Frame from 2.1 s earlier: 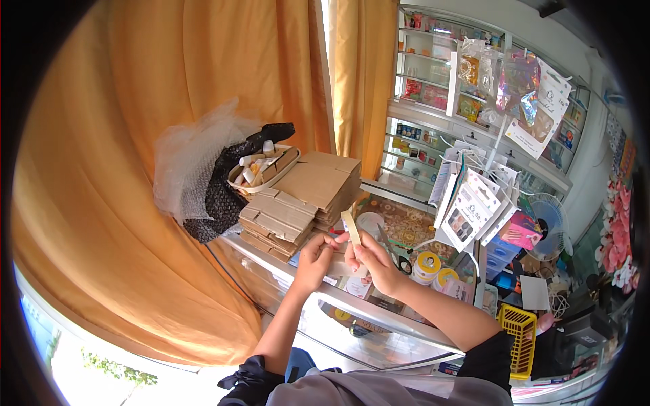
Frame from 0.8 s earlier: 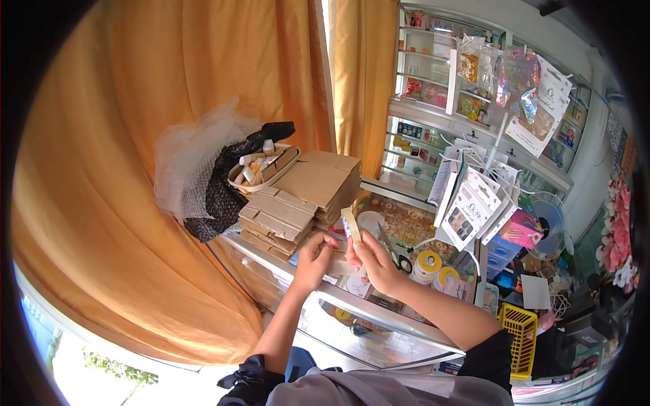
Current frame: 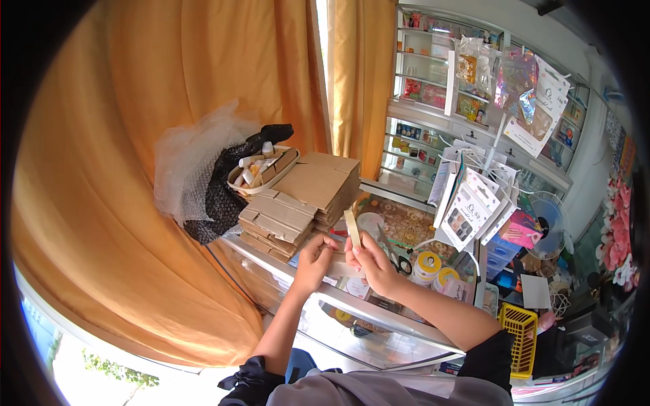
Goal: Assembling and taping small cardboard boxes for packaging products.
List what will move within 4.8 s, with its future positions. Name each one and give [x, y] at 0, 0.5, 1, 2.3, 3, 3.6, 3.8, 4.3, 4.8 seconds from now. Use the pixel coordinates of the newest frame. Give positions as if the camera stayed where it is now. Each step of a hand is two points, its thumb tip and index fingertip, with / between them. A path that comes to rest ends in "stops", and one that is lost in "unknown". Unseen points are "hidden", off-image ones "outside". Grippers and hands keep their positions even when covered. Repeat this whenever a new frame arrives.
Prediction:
right hand: [355, 249]/[346, 250] [353, 250]/[342, 247] [353, 252]/[345, 255] [351, 253]/[343, 260] [348, 255]/[334, 246] [350, 255]/[339, 257] [351, 257]/[341, 257] [352, 252]/[348, 260] [350, 256]/[337, 244]

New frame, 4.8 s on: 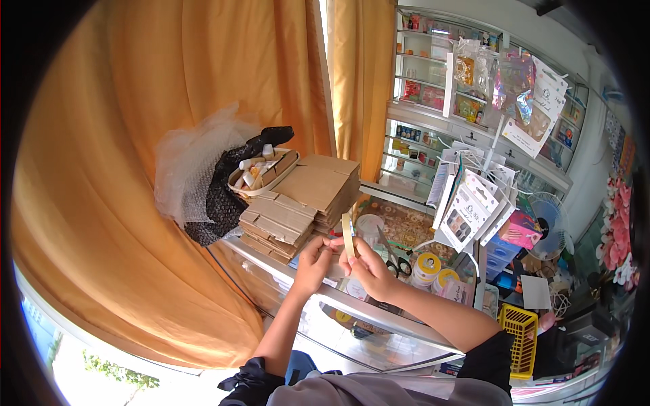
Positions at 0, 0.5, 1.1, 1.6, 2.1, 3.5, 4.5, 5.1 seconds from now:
right hand: [349, 258]/[336, 245] [349, 258]/[335, 242] [353, 264]/[333, 243] [352, 263]/[333, 242] [348, 259]/[334, 247] [343, 263]/[333, 252] [352, 253]/[349, 266] [354, 253]/[351, 266]

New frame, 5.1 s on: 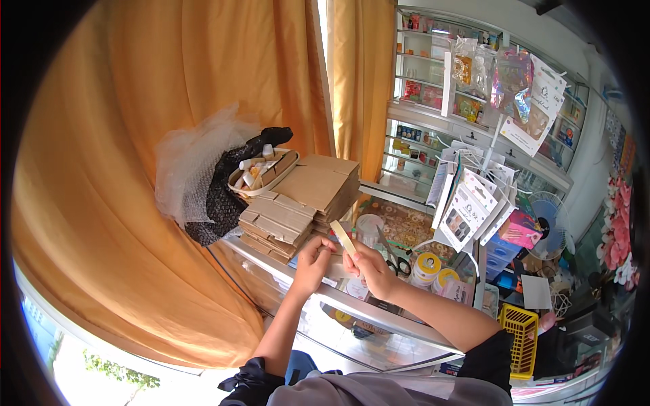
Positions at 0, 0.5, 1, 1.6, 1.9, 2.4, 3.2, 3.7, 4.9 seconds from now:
right hand: [353, 253]/[350, 266] [352, 264]/[342, 265] [350, 262]/[347, 268] [349, 261]/[335, 253] [351, 261]/[343, 261] [348, 264]/[336, 259] [350, 260]/[342, 263] stops

